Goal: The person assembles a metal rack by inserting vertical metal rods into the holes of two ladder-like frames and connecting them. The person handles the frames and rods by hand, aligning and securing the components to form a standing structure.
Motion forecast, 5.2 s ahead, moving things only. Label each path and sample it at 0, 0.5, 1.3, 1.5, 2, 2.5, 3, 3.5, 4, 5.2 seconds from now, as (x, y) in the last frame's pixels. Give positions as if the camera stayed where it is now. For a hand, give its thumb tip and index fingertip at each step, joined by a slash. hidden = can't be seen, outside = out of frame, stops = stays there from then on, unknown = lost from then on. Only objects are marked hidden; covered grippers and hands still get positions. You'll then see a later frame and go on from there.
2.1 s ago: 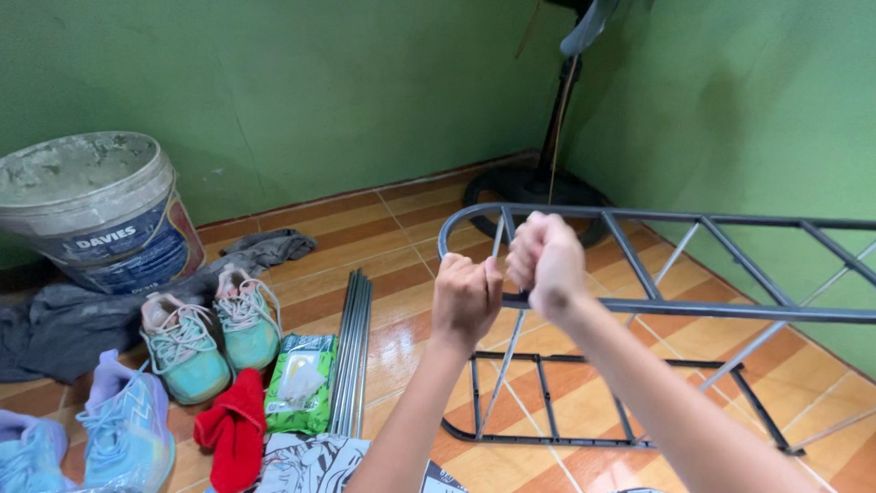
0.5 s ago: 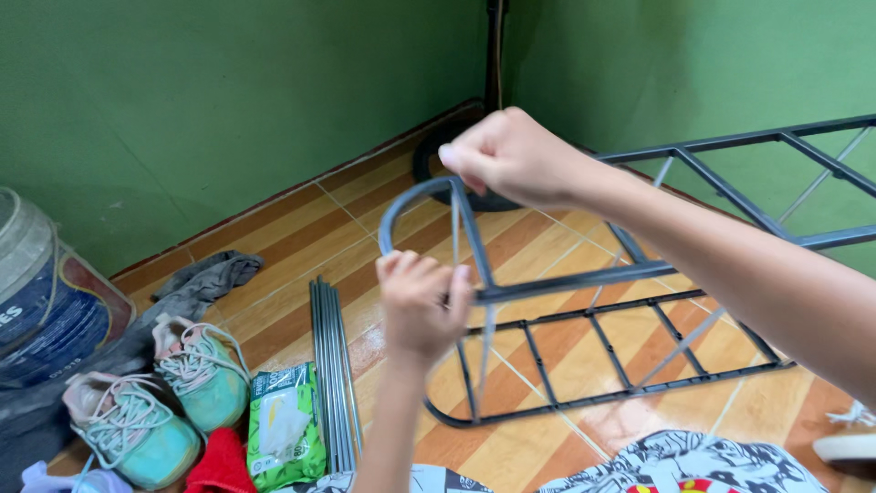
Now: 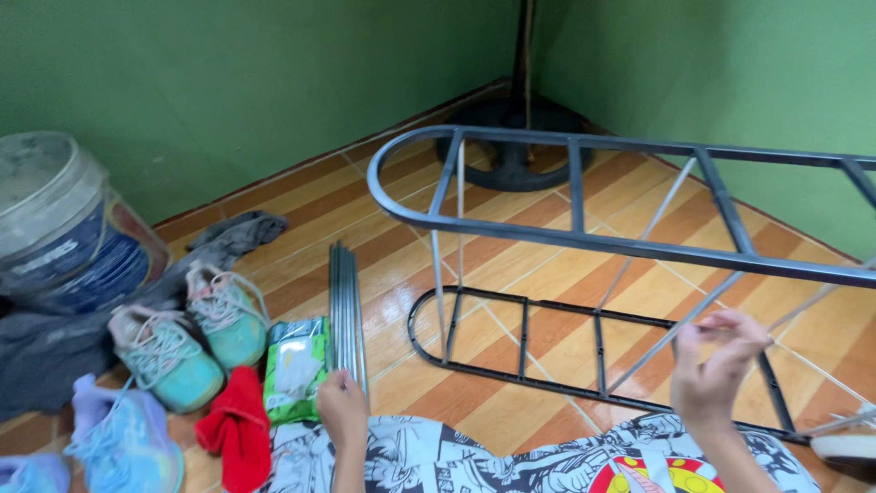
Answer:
black ladder-frame metal rack: (637, 281) (635, 266) (646, 277) (645, 278) (643, 285) (641, 283) (653, 282) (677, 294) stops
thin silver metal rod: hidden (359, 322) (320, 309) (322, 329) (430, 371) (483, 342) (493, 340) (545, 322) (561, 334) (565, 328)
left hand: (349, 371)/(345, 368) (370, 391)/(372, 397) (417, 395)/(408, 385) (431, 401)/(426, 394) (473, 387)/(475, 388) (519, 368)/(515, 369) (521, 372)/(517, 371) (545, 366)/(540, 362) (548, 373)/(542, 369) (551, 364)/(550, 364)
right hand: (682, 326)/(718, 313) (642, 351)/(640, 352) (634, 352)/(630, 350) (621, 361)/(618, 360) (607, 389)/(610, 385) (608, 396)/(609, 393) (613, 393)/(613, 393) (591, 382)/(593, 389) (592, 278)/(579, 272) (589, 275)/(582, 259)

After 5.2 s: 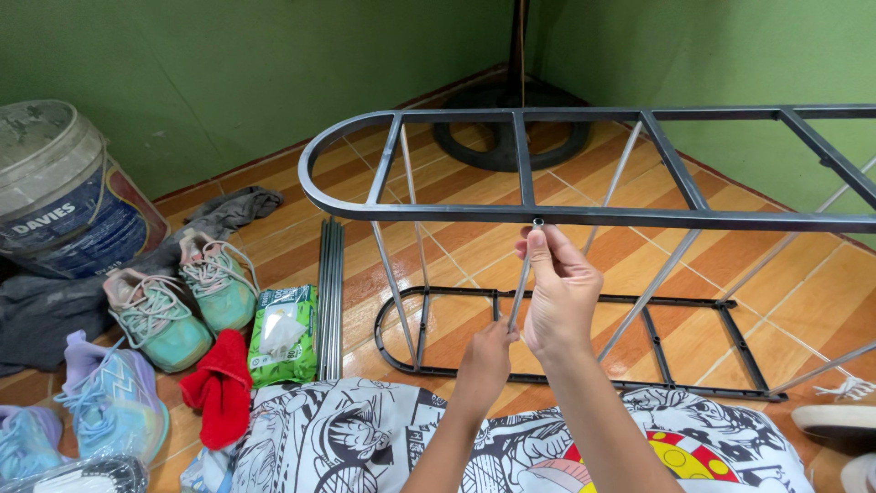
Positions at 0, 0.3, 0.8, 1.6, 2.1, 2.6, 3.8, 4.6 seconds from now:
thin silver metal rod: (520, 292) (521, 292) (520, 294) (512, 301) (511, 300) (511, 299) (503, 307) (501, 300)
left hand: (512, 331)/(512, 332) (514, 332)/(513, 334) (512, 289)/(506, 274) (507, 219)/(519, 187) (509, 220)/(520, 186) (507, 222)/(525, 190) (509, 227)/(489, 220) (503, 318)/(495, 304)
right hand: (535, 235)/(532, 222) (539, 236)/(533, 222) (541, 241)/(532, 230) (531, 233)/(529, 214) (526, 233)/(525, 216) (527, 231)/(522, 223) (546, 22)/(557, 85) outside

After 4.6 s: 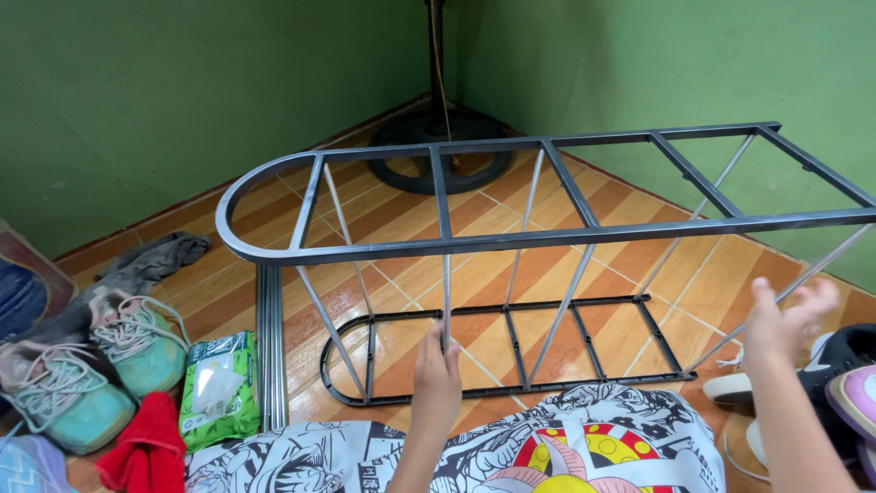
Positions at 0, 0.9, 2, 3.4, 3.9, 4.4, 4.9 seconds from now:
black ladder-frame metal rack: (541, 267) (451, 225) (414, 234) (468, 234) (508, 235) (509, 204) (494, 209)
thin silver metal rod: (446, 322) (325, 187) (325, 187) hidden hidden hidden hidden
thin silver metal rod: hidden hidden (268, 296) (289, 301) (258, 320) (247, 346) (333, 332)
left hand: (450, 339)/(442, 326) (315, 373)/(315, 365) (331, 379)/(351, 389) (355, 337)/(377, 339) (384, 349)/(395, 343) (379, 384)/(382, 379) (394, 420)/(398, 425)
right hand: (767, 284)/(801, 278) (546, 296)/(543, 299) (587, 272)/(554, 263) (575, 294)/(556, 306) (537, 244)/(520, 251) (631, 129)/(581, 155) (582, 152)/(542, 179)

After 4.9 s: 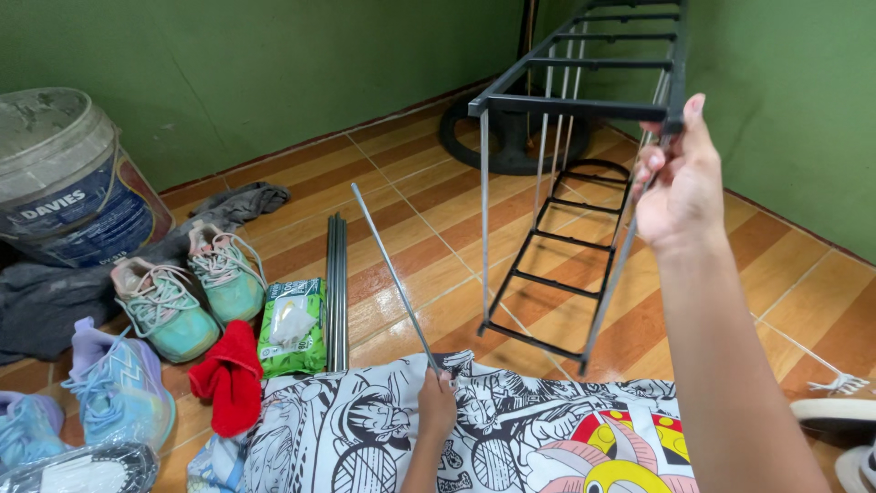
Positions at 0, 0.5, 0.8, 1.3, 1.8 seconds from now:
black ladder-frame metal rack: (589, 164) (584, 177) (592, 184) (599, 175) (622, 215)
thin silver metal rod: (398, 281) (449, 278) (386, 298) (379, 303) (396, 275)
left hand: (446, 371)/(449, 377) (483, 359)/(470, 355) (465, 356)/(451, 356) (435, 365)/(449, 359) (436, 373)/(437, 356)
right hand: (707, 100)/(654, 129) (696, 176)/(665, 200) (716, 184)/(680, 214) (522, 219)/(522, 213) (407, 201)/(419, 214)

